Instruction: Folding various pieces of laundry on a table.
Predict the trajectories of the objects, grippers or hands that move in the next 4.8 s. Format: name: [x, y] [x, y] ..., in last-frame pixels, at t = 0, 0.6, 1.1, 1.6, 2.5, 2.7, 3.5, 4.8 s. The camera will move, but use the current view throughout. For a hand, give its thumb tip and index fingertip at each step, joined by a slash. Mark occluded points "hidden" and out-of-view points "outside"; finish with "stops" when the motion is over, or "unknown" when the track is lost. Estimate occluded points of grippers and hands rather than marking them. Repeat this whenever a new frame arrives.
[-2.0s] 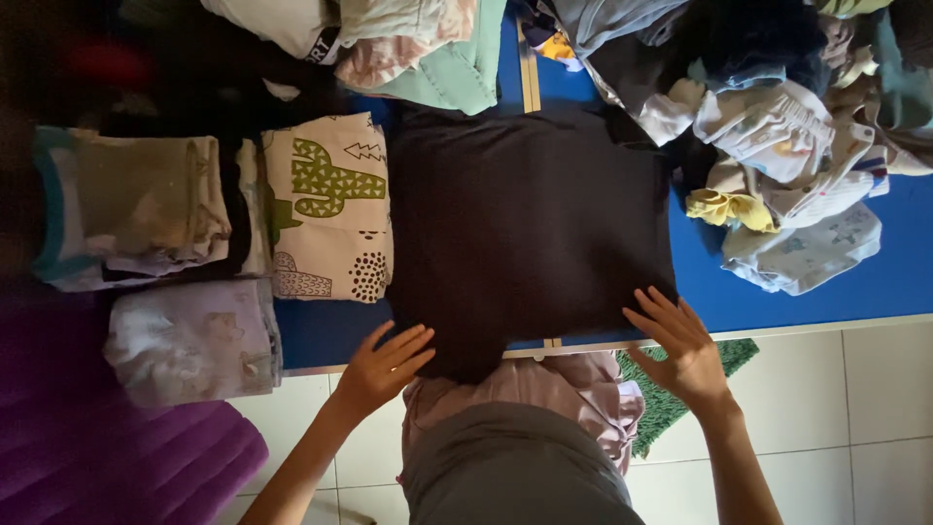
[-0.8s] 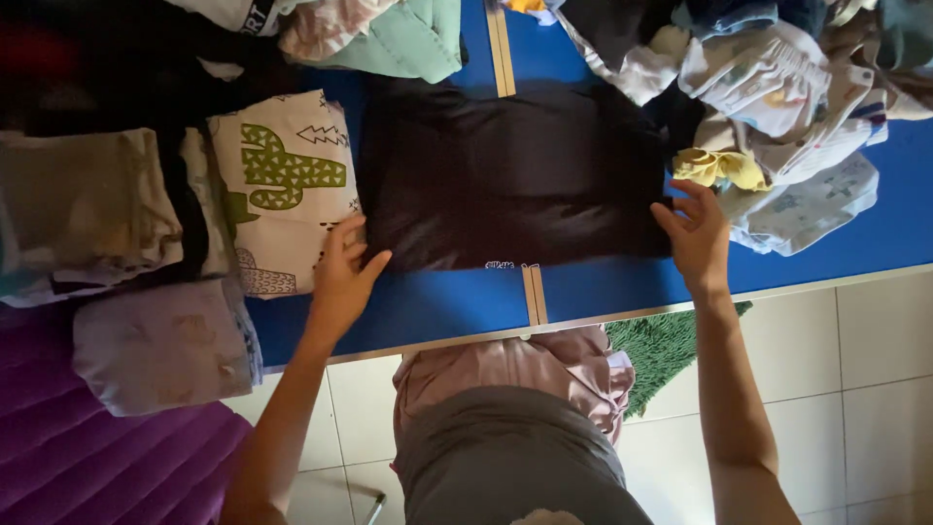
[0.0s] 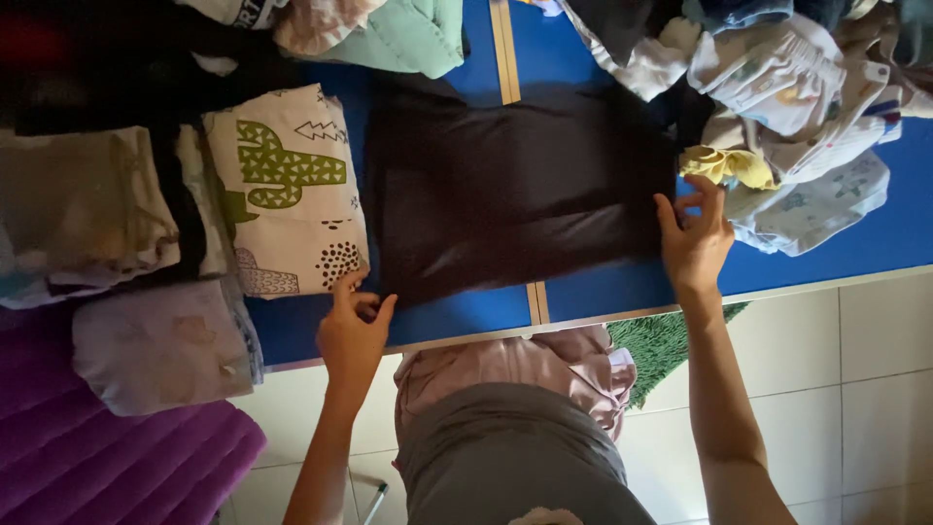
black T-shirt: [519, 193] [524, 194] [527, 190] [531, 198] [536, 182] [531, 182] [529, 184] [522, 218]
left hand: [392, 298]/[363, 274] [429, 278]/[428, 264] [485, 277]/[451, 214] [473, 245]/[430, 193] [448, 142]/[432, 94] [416, 95]/[372, 53] [426, 93]/[392, 57] [400, 231]/[400, 217]
right hand: [662, 198]/[694, 180] [619, 221]/[621, 204] [568, 254]/[580, 191] [616, 207]/[646, 160] [618, 105]/[602, 67] [618, 94]/[608, 63] [634, 102]/[637, 77] [666, 145]/[666, 130]

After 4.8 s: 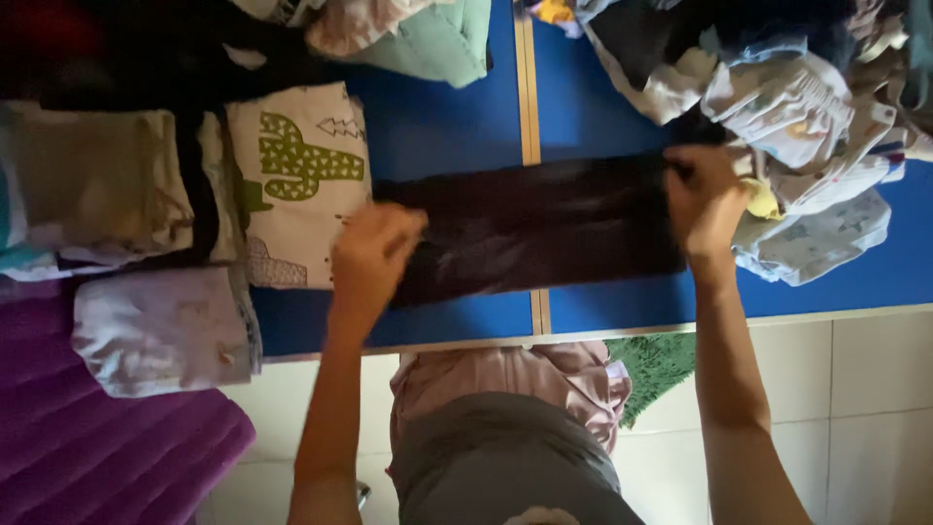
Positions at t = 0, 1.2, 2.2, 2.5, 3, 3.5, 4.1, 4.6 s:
black T-shirt: [534, 229] [527, 197] [523, 197] [528, 196] stops
left hand: [416, 235]/[417, 221] [417, 84]/[403, 75] [417, 91]/[403, 82] [418, 91]/[405, 85] [422, 96]/[409, 89] stops
right hand: [673, 167]/[674, 154] [455, 189]/[459, 165] [431, 281]/[437, 259] [430, 285]/[398, 244] [435, 276]/[407, 249] [423, 270]/[401, 247] [424, 266]/[390, 238] [408, 271]/[406, 252]

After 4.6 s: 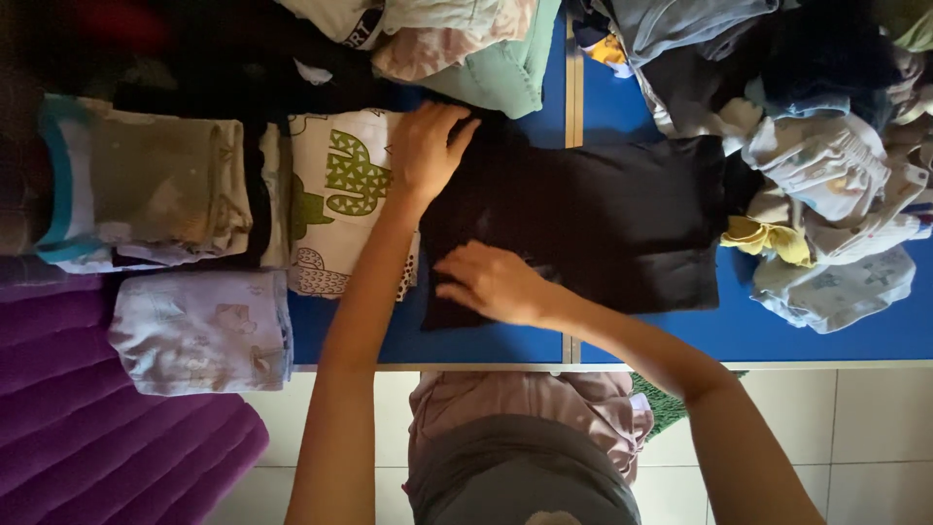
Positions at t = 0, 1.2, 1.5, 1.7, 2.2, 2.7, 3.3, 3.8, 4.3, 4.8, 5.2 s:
black T-shirt: [571, 229] [568, 228] [566, 229] [567, 231] [572, 249] [564, 257] [559, 254] [559, 257] [565, 252] stops
left hand: [475, 120]/[462, 116] [471, 121]/[464, 111] [480, 127]/[474, 117] [471, 124]/[463, 118] [461, 200]/[460, 192] [450, 281]/[456, 270] [449, 253]/[441, 242] [436, 182]/[417, 175] [442, 168]/[434, 167] [534, 232]/[532, 187] [539, 231]/[527, 180]
right hand: [444, 287]/[443, 268] [541, 195]/[545, 141] [615, 162]/[600, 118] [638, 159]/[629, 130] [694, 183]/[698, 173] [700, 227]/[699, 217] [681, 234]/[675, 221] [644, 238]/[692, 204] [657, 244]/[707, 217] [569, 253]/[601, 202] [657, 241]/[703, 213]

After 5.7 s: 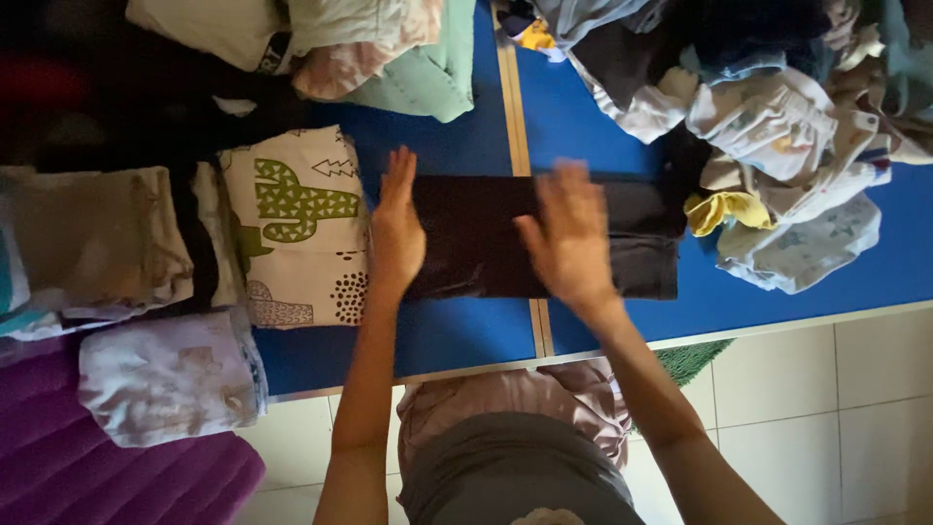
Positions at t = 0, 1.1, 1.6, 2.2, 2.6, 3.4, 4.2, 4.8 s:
left hand: [413, 195]/[413, 151] [408, 183]/[404, 156] [477, 207]/[461, 165] stops
right hand: [521, 222]/[545, 174] [423, 358]/[410, 317] [484, 230]/[490, 186] [602, 218]/[637, 175] [633, 213]/[661, 181] [535, 233]/[562, 175] [597, 210]/[631, 166] [625, 223]/[662, 181]

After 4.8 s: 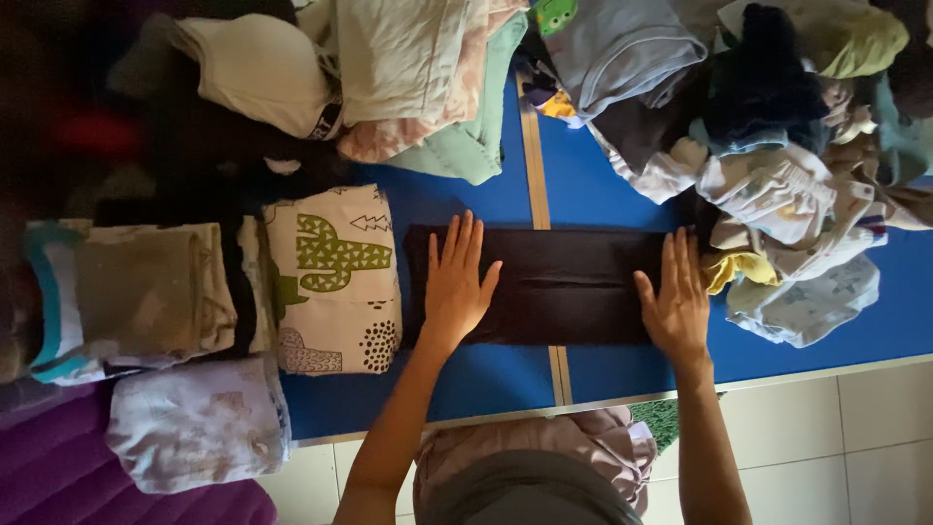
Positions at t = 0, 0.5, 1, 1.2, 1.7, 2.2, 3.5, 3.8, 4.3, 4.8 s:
left hand: [499, 263]/[476, 221] [498, 262]/[475, 221] [485, 263]/[464, 223] [482, 265]/[461, 225] [486, 260]/[465, 220] [477, 253]/[446, 209] [452, 239]/[444, 209] [491, 255]/[475, 213] stops
right hand: [637, 273]/[671, 235] [634, 269]/[667, 232] [627, 273]/[660, 235] [622, 275]/[656, 239] [632, 274]/[666, 237] [540, 276]/[558, 244] [478, 296]/[473, 276] [513, 286]/[530, 233] [644, 275]/[679, 237] [565, 256]/[581, 222]

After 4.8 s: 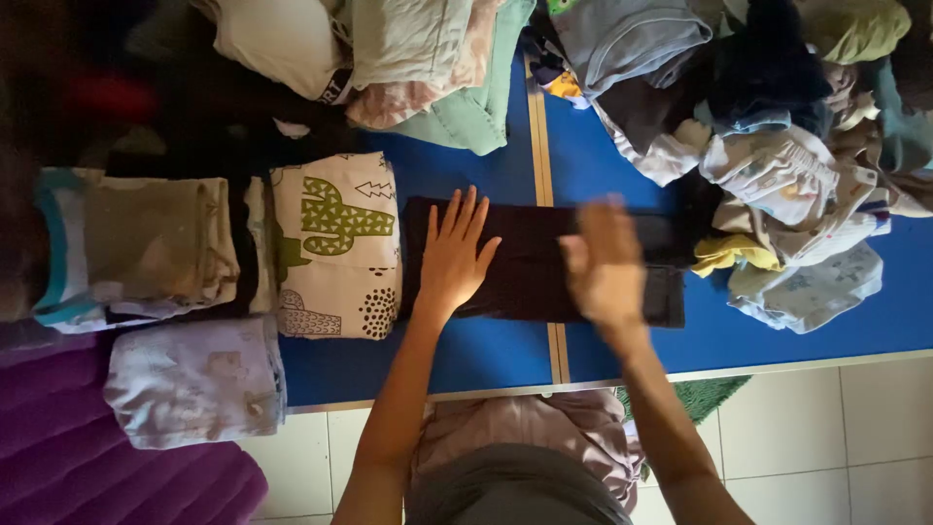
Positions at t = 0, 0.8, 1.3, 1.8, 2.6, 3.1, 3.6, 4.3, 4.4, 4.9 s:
left hand: [498, 239]/[483, 198] [501, 241]/[485, 199] [500, 240]/[485, 198] [499, 243]/[485, 201] [496, 241]/[484, 201] [497, 242]/[484, 202] [497, 243]/[484, 202] [479, 225]/[479, 191] [483, 232]/[475, 197] [467, 215]/[429, 180]
right hand: [572, 241]/[588, 207] [635, 255]/[669, 215] [529, 260]/[558, 213] [602, 258]/[635, 216] [506, 263]/[523, 218] [599, 262]/[630, 219] [651, 257]/[681, 229] [493, 253]/[495, 214] [490, 261]/[494, 219] [487, 269]/[494, 223]

